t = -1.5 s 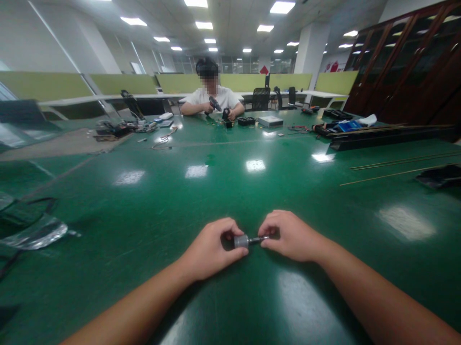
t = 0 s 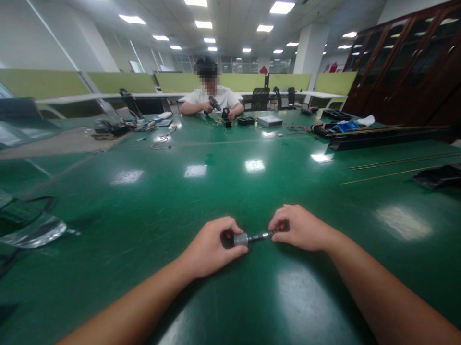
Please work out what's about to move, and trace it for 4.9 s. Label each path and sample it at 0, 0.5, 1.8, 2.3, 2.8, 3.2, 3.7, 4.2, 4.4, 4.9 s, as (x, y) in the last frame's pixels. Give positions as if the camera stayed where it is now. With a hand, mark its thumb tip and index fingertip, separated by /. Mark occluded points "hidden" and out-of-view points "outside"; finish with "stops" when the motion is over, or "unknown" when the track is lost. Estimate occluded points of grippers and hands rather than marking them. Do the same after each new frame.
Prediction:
right hand: (274, 237)/(271, 235) (251, 244)/(249, 241) (254, 246)/(252, 243) (257, 244)/(254, 241) (259, 244)/(256, 242) (261, 244)/(258, 241) (263, 244)/(260, 241) (265, 243)/(263, 240) stops

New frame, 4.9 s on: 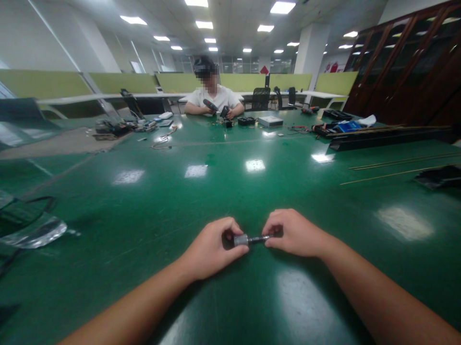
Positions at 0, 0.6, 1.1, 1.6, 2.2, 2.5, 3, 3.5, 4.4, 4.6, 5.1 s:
right hand: (268, 243)/(264, 240) (273, 242)/(269, 239) (274, 241)/(270, 238) (250, 244)/(250, 242) (255, 246)/(252, 240) (254, 246)/(253, 243) (255, 246)/(253, 243) (257, 246)/(254, 243) (260, 246)/(257, 242) (261, 245)/(257, 243) (264, 245)/(260, 242)

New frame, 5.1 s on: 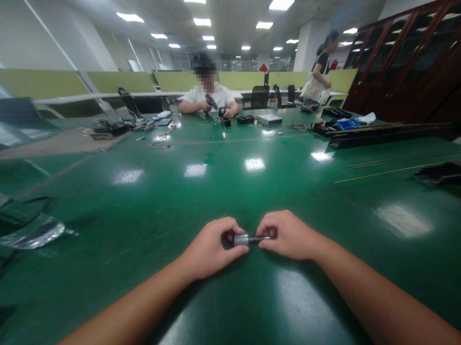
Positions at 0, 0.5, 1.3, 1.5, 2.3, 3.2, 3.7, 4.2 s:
right hand: (263, 244)/(260, 241) (266, 244)/(262, 240) (270, 242)/(268, 239) (272, 243)/(270, 239) (277, 240)/(274, 237) (252, 243)/(251, 241) (254, 248)/(250, 238) (255, 245)/(251, 239)

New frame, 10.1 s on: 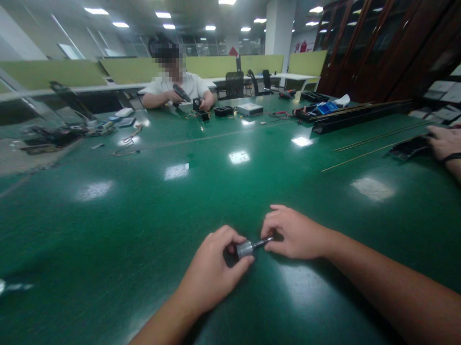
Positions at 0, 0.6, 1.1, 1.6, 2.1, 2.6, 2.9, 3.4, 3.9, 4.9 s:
small metal cylindrical part with a dark shaft: (251, 247) (245, 240) (245, 240) (245, 240) (245, 240) (245, 238) (247, 239) stops
left hand: (247, 257)/(245, 251) (241, 249)/(243, 239) (240, 250)/(239, 242) (240, 250)/(240, 242) (242, 250)/(240, 243) (244, 246)/(242, 241) (245, 246)/(243, 240) (246, 250)/(243, 243) stops
right hand: (267, 248)/(265, 243) (261, 240)/(260, 237) (260, 240)/(259, 236) (266, 237)/(265, 234) (269, 236)/(268, 231) (254, 251)/(247, 235) (255, 243)/(252, 238) (253, 244)/(250, 240) (254, 243)/(252, 240) (255, 243)/(254, 241)

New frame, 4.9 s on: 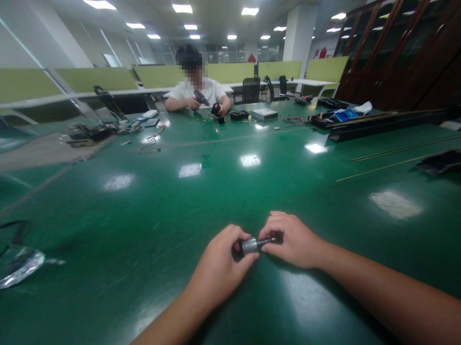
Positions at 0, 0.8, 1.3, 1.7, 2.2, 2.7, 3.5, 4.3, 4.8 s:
right hand: (263, 248)/(261, 245) (265, 248)/(262, 246) (267, 247)/(265, 244) (269, 246)/(268, 244) (271, 244)/(270, 242) (275, 243)/(272, 241) (277, 243)/(275, 240) (264, 250)/(256, 240) (264, 249)/(257, 240)

